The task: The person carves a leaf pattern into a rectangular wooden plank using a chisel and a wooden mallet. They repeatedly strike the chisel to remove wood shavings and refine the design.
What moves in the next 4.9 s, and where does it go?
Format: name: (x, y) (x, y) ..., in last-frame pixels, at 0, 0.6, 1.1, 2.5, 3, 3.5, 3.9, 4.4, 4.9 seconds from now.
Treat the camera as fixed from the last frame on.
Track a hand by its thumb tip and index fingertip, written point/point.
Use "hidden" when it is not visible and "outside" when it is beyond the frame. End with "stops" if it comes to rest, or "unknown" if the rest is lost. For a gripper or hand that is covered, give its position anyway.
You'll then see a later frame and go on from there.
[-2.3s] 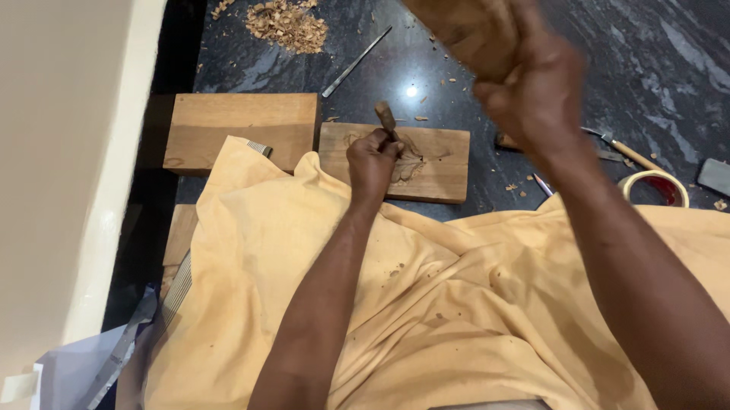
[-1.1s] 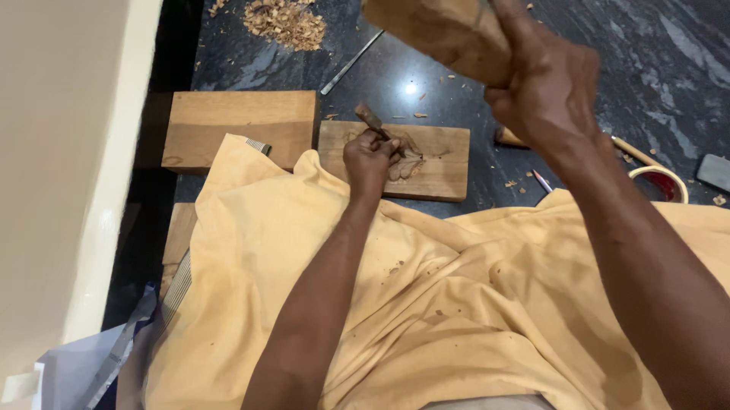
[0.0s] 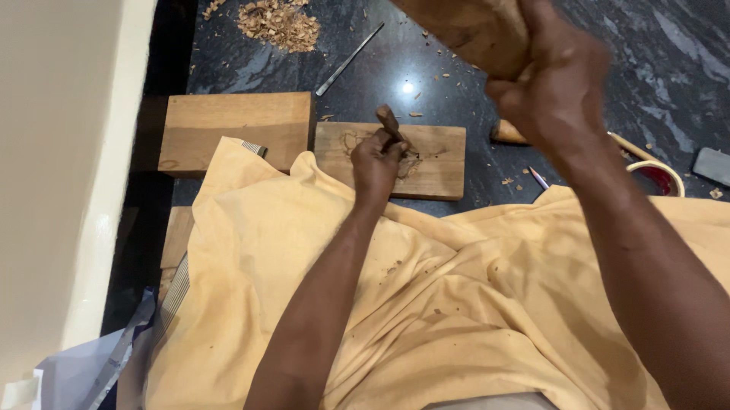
wooden block mallet: (473, 28) (484, 82) (456, 155) (484, 72) (466, 40) (404, 84) (466, 33) (423, 95) (450, 162)
small carving chisel with dark wooden handle: (391, 128) (319, 127) (322, 129) (383, 117) (366, 117) (390, 126) (371, 121) (396, 127) (317, 129)
left hand: (401, 144)/(401, 138) (342, 126)/(339, 125) (341, 128)/(337, 126) (385, 132)/(390, 131) (380, 133)/(384, 132) (383, 140)/(387, 134) (379, 137)/(385, 135) (388, 141)/(394, 135) (339, 130)/(335, 127)
right hand: (493, 78)/outside (495, 147)/(510, 81) (449, 200)/(461, 185) (470, 141)/(499, 100) (470, 96)/(497, 7) (461, 114)/(431, 61) (464, 89)/outside (471, 131)/(452, 69) (452, 212)/(471, 173)

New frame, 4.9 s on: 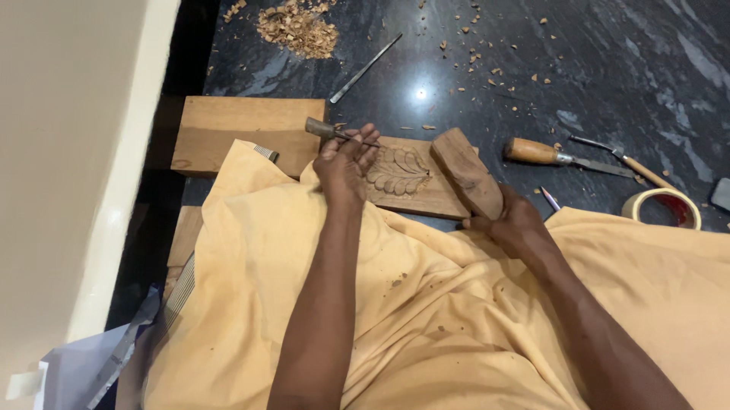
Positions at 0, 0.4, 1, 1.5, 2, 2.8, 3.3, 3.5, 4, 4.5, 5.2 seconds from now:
wooden block mallet: (468, 174) (468, 175) (469, 175) (470, 174) (451, 52) (423, 93) (527, 130) (524, 128) (519, 118) (516, 122) (554, 59)
small carving chisel with dark wooden handle: (338, 133) (346, 132) (367, 126) (372, 125) (399, 124) (388, 123) (384, 124) (388, 124) (390, 125) (391, 126) (400, 127)
left hand: (358, 136)/(355, 132) (366, 137)/(366, 133) (383, 138)/(386, 131) (386, 138)/(389, 131) (393, 140)/(402, 137) (384, 141)/(395, 139) (399, 138)/(401, 133) (402, 138)/(405, 132) (400, 139)/(407, 134) stops
right hand: (467, 224)/(488, 187) (465, 225)/(486, 189) (467, 225)/(487, 192) (469, 225)/(489, 189) (466, 108)/(482, 66) (455, 134)/(467, 83) (502, 191)/(539, 158) (499, 190)/(535, 157) (497, 186)/(533, 153) (492, 188)/(527, 158) (497, 111)/(555, 59)

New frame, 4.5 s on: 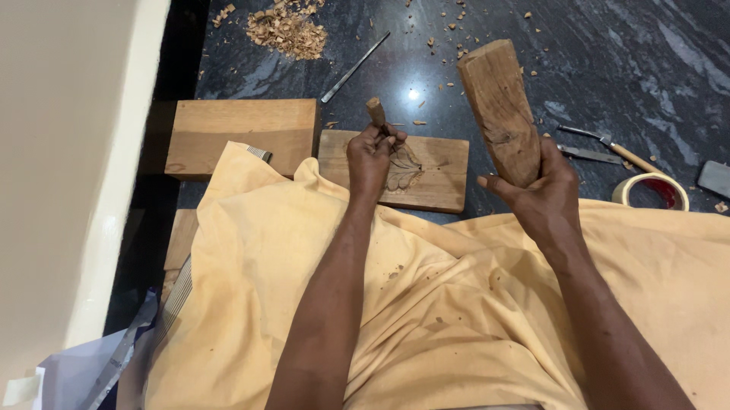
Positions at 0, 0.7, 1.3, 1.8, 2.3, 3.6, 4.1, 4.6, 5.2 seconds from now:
wooden block mallet: (502, 114) (535, 50) (519, 44) (434, 48) (500, 41) (476, 48) (490, 43) (466, 35) (407, 57)
left hand: (391, 136)/(397, 130) (392, 139)/(401, 133) (393, 137)/(399, 131) (395, 138)/(400, 134) (394, 139)/(398, 135) (392, 140)/(396, 133) (396, 141)/(401, 135) (396, 139)/(399, 136) (403, 144)/(409, 141)
right hand: (482, 180)/(514, 149) (483, 103)/(536, 50) (490, 93)/(534, 32) (469, 105)/(484, 32) (486, 87)/(522, 7) (490, 109)/(523, 40) (485, 103)/(525, 27) (466, 94)/(498, 20) (453, 92)/(450, 47)

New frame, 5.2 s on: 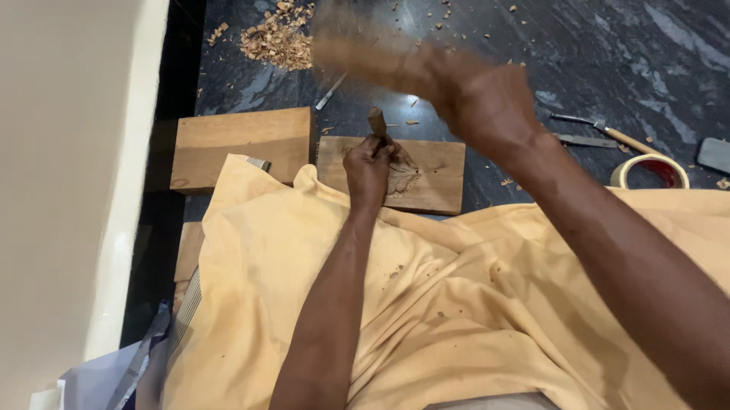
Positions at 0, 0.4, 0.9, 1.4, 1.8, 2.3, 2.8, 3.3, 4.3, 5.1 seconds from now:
wooden block mallet: (382, 59) (481, 33) (478, 26) (494, 32) (504, 17) (405, 59) (482, 29) (426, 52) (480, 40) (437, 51)
small carving chisel with dark wooden handle: (380, 132) (366, 132) (381, 134) (369, 132) (376, 133) (393, 136) (377, 137) (373, 138) (369, 137) (369, 143)
right hand: (432, 90)/(422, 46) (466, 88)/(501, 5) (442, 74)/(460, 18) (481, 93)/(516, 11) (468, 67)/outside (454, 111)/(447, 46) (475, 89)/(511, 2) (463, 118)/(473, 44) (480, 104)/(510, 21) (472, 113)/(481, 29)

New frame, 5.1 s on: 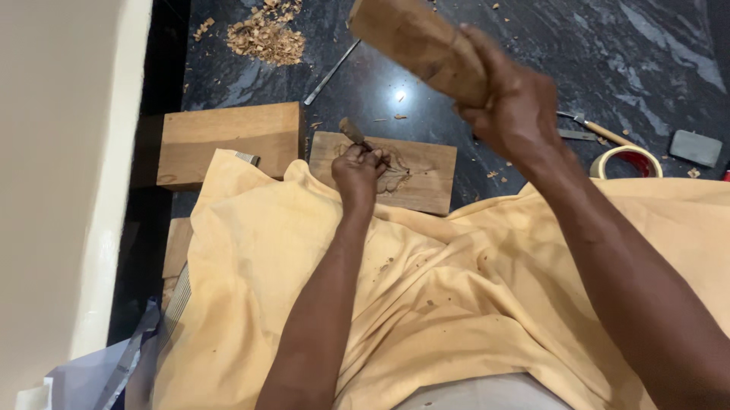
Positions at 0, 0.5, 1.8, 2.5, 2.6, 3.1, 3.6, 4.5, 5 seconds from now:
wooden block mallet: (424, 48) (409, 45) (436, 50) (415, 62) (421, 55) (402, 100) (475, 143) (463, 129) (460, 129)
small carving chisel with dark wooden handle: (359, 140) (386, 140) (369, 139) (374, 140) (370, 138) (392, 143) (312, 138) (318, 133) (317, 130)
left hand: (378, 150)/(380, 146) (392, 152)/(394, 149) (387, 151)/(390, 149) (390, 152)/(393, 151) (390, 152)/(391, 148) (399, 154)/(404, 149) (333, 137)/(330, 133) (340, 136)/(336, 133) (339, 133)/(334, 130)
right hand: (459, 108)/(466, 26) (450, 93)/(453, 24) (477, 102)/(481, 18) (461, 111)/(456, 42) (470, 102)/(467, 30) (446, 133)/(431, 70) (457, 196)/(467, 176) (438, 173)/(450, 171) (438, 172)/(449, 175)

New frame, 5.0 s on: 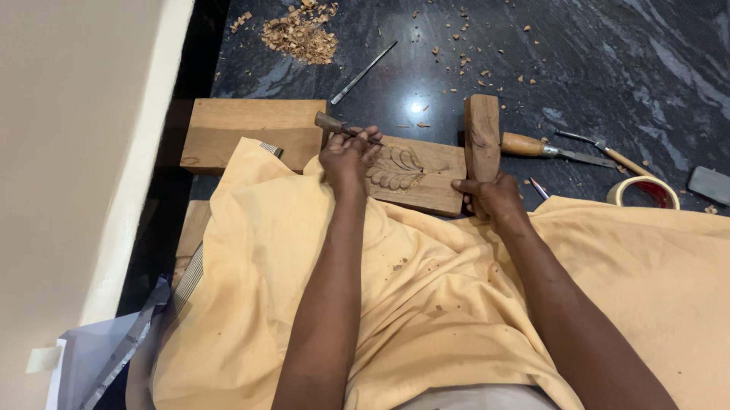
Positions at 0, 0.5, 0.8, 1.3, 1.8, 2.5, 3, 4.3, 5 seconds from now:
wooden block mallet: (482, 142) (482, 142) (482, 143) (482, 143) (485, 144) (487, 146) (486, 145) (549, 69) (550, 65)
small carving chisel with dark wooden handle: (344, 129) (345, 129) (345, 130) (341, 130) (339, 132) (348, 128) (360, 127) (347, 128) (360, 127)
left hand: (365, 134)/(361, 130) (363, 133)/(361, 130) (363, 133)/(361, 130) (359, 133)/(357, 129) (361, 135)/(355, 129) (365, 135)/(363, 128) (374, 137)/(376, 132) (365, 134)/(366, 128) (372, 141)/(377, 137)
right hand: (456, 182)/(466, 185) (457, 182)/(466, 188) (456, 183)/(466, 187) (455, 182)/(466, 188) (458, 183)/(468, 187) (459, 186)/(469, 189) (458, 185)/(468, 186) (487, 135)/(517, 116) (491, 124)/(521, 105)

